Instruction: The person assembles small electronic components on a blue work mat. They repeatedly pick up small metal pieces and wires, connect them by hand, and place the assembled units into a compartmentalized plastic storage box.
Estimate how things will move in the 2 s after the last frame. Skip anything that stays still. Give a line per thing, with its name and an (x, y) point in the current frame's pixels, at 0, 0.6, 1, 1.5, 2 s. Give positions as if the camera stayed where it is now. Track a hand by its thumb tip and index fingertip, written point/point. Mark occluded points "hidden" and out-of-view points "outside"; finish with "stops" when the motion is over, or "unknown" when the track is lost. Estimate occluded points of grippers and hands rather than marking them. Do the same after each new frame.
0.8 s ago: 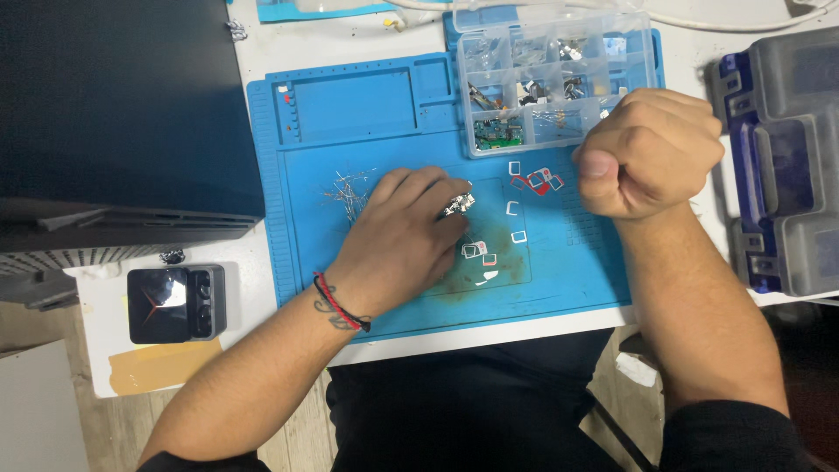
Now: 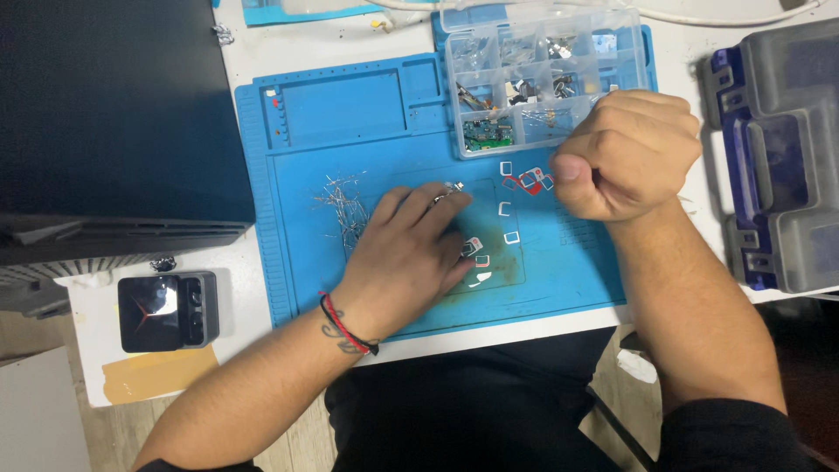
small red and silver SIM tray: (475, 244) (476, 228) (478, 215) (467, 199) (507, 192)
left hand: (474, 265)/(444, 254) (476, 234)/(461, 235) (459, 225)/(458, 221) (452, 208)/(452, 209) (459, 217)/(464, 203)
right hand: (564, 155)/(570, 164) (557, 154)/(563, 162) (493, 173)/(511, 170) (479, 200)/(476, 196) (507, 205)/(510, 204)

